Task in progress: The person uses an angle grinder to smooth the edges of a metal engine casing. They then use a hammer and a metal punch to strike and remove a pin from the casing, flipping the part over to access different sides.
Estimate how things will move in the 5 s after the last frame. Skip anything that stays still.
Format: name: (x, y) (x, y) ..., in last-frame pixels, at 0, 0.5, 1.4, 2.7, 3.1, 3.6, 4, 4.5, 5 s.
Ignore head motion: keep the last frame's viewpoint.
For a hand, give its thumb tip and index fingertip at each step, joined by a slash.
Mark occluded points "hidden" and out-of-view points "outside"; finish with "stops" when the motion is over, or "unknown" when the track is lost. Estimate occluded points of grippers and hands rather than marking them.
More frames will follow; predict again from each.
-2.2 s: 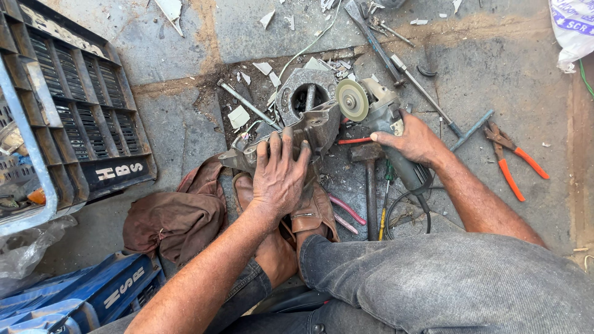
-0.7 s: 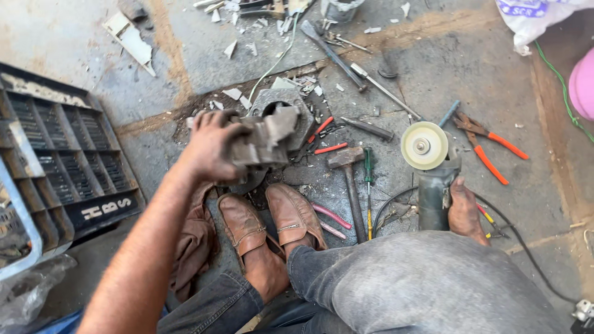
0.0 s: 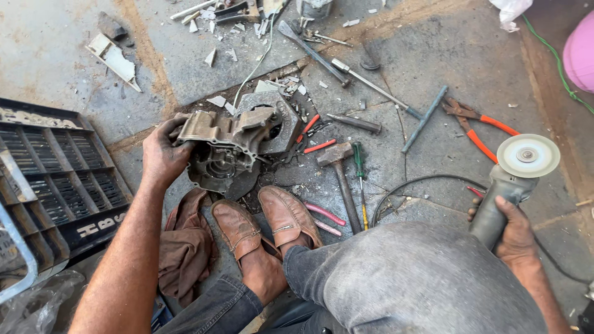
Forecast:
angle grinder: (506, 190) (542, 219) (547, 244) hidden (549, 237) stops
metal engine casing: (226, 148) (218, 145) (207, 139) (191, 140) (191, 140) (191, 140) (199, 127) (211, 117) (204, 107)
hammer: (343, 181) (343, 181) (343, 181) (343, 181) (343, 181) (343, 181) (343, 181) (323, 165) (317, 158)
left hand: (195, 139)/(186, 120) (186, 129)/(185, 116) (194, 144)/(184, 131) unknown
right hand: (497, 199)/(482, 197) (529, 216)/(515, 216) (543, 238)/(543, 240) (447, 213)/(452, 178) outside (323, 130)/(334, 118) (332, 192)/(348, 180) (328, 189)/(346, 180) (326, 174)/(332, 177)

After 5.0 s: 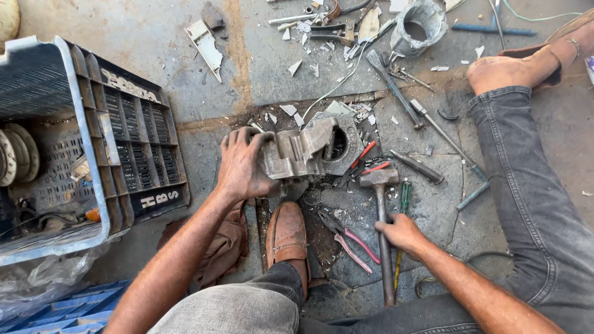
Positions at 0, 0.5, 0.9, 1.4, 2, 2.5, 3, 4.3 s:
metal engine casing: (292, 154) (289, 157) (292, 157) (292, 161) (288, 160) (288, 161) (284, 164) (271, 155)
hammer: (381, 218) (379, 212) (409, 140) (396, 154) (401, 149) (371, 173) (367, 183) (405, 216)
left hand: (275, 187)/(270, 135) (275, 189)/(287, 143) (276, 190)/(291, 151) (279, 195)/(287, 137) (294, 172)/(280, 125) (287, 176)/(277, 127) (290, 171)/(273, 128) (261, 189)/(269, 126)
right hand: (377, 225)/(381, 228) (368, 206)/(371, 208) (389, 162)/(399, 153) (381, 164)/(397, 133) (387, 156)/(398, 136) (366, 176)/(379, 159) (363, 177)/(374, 169) (389, 207)/(391, 208)

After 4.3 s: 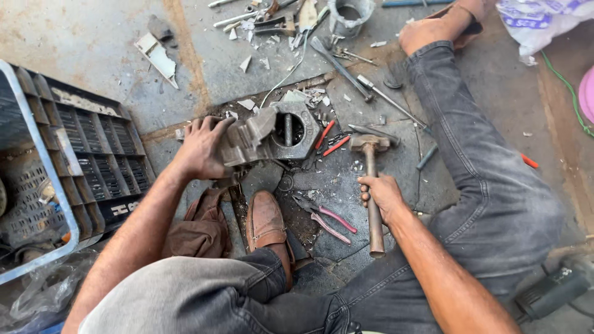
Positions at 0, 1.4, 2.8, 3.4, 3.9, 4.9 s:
metal engine casing: (238, 144) (249, 173) (246, 159) (239, 162) stops
hammer: (372, 181) (358, 183) (358, 179) (349, 190) stops
left hand: (234, 178)/(232, 118) (243, 207)/(224, 154) (225, 210)/(220, 171) (223, 195)/(214, 170) (220, 185)/(213, 170) (198, 242)/(193, 221)
right hand: (359, 178)/(362, 179) (356, 196)/(362, 190) (349, 173)/(361, 166) (381, 162)/(394, 156) (379, 152)/(400, 147) (353, 144)/(366, 135)

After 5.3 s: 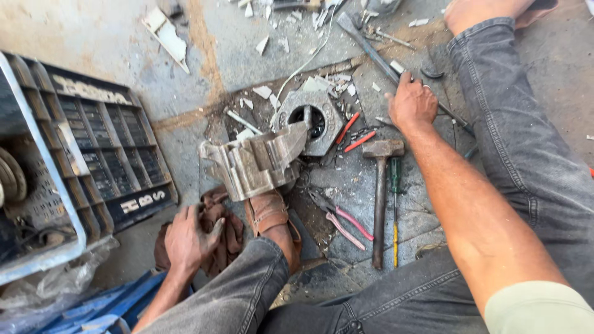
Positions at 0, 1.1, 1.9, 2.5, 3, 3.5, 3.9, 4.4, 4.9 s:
hammer: (381, 190) (381, 190) (381, 190) (377, 188) (430, 169) (413, 166) (500, 122) (428, 158) (419, 170)
long flat-tipped steel punch: (371, 51) (334, 104) (319, 103) (338, 103) (337, 95) (331, 98) (340, 100) (293, 66) (365, 133)
left hand: (220, 221)/(200, 206) (347, 124)/(341, 119) (333, 120)/(326, 113) (363, 106)/(351, 116) (360, 92)/(347, 104) (347, 99)/(346, 95) (343, 105)/(338, 106) (314, 70)/(308, 78) (378, 144)/(371, 141)
right hand: (390, 97)/(408, 83) (398, 137)/(443, 78) (361, 198)/(370, 180) (369, 190)/(379, 192) (406, 177)/(410, 173) (406, 180)/(412, 168) (466, 171)/(454, 156) (426, 155)/(411, 161) (408, 167)/(406, 165)

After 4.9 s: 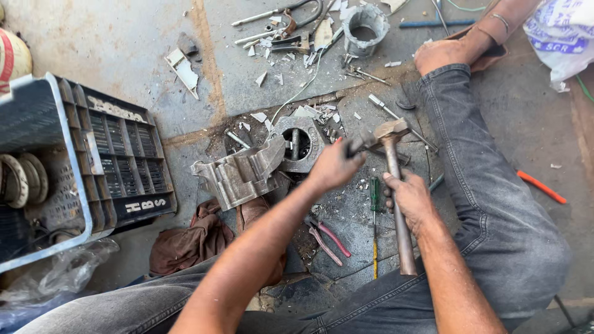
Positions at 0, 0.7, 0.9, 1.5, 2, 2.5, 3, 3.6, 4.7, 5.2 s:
metal engine casing: (239, 176) (239, 176) (239, 176) (239, 176) (239, 176) (249, 173) (236, 162) (224, 161) (226, 161) (224, 154)
long flat-tipped steel punch: (351, 150) (320, 206) stops
left hand: (359, 158)/(354, 156) (291, 146)/(293, 131) (286, 144)/(281, 139) (296, 110)/(306, 84) (216, 201)/(223, 142) (234, 209)/(232, 154) (215, 177)/(218, 135) (195, 147)/(204, 130) (207, 151)/(187, 129) (243, 179)/(199, 133)
right hand: (385, 177)/(384, 177) (387, 176)/(390, 178) (387, 176)/(389, 176) (387, 175)/(387, 179) (381, 187)/(390, 189) (379, 193)/(402, 188) (344, 182)/(358, 170) (296, 152)/(287, 133) (387, 158)/(399, 144) (378, 173)/(386, 156)

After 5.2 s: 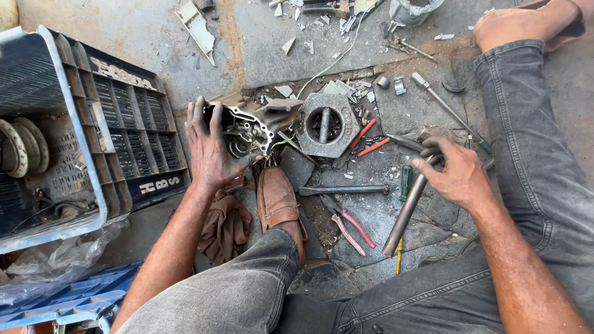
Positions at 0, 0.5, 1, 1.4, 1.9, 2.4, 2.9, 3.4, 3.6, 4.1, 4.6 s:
metal engine casing: (246, 130) (253, 126) (246, 129) (257, 140) (278, 110) (270, 102) (273, 107) (260, 144) (252, 142) (253, 129) (252, 128)
left hand: (264, 158)/(218, 104) (263, 163)/(252, 104) (257, 154)/(265, 116) (262, 177)/(273, 127) (275, 119)/(263, 77) (257, 115)/(231, 61) (256, 120)/(230, 97) (242, 146)/(216, 113) (235, 138)/(210, 101) (235, 127)/(214, 87) (238, 126)/(215, 83)
right hand: (415, 163)/(426, 144) (410, 169)/(420, 150) (409, 169)/(417, 151) (408, 171)/(416, 152) (409, 172)/(417, 153) (410, 171)/(417, 154) (412, 172)/(419, 156) (408, 175)/(414, 158) stops

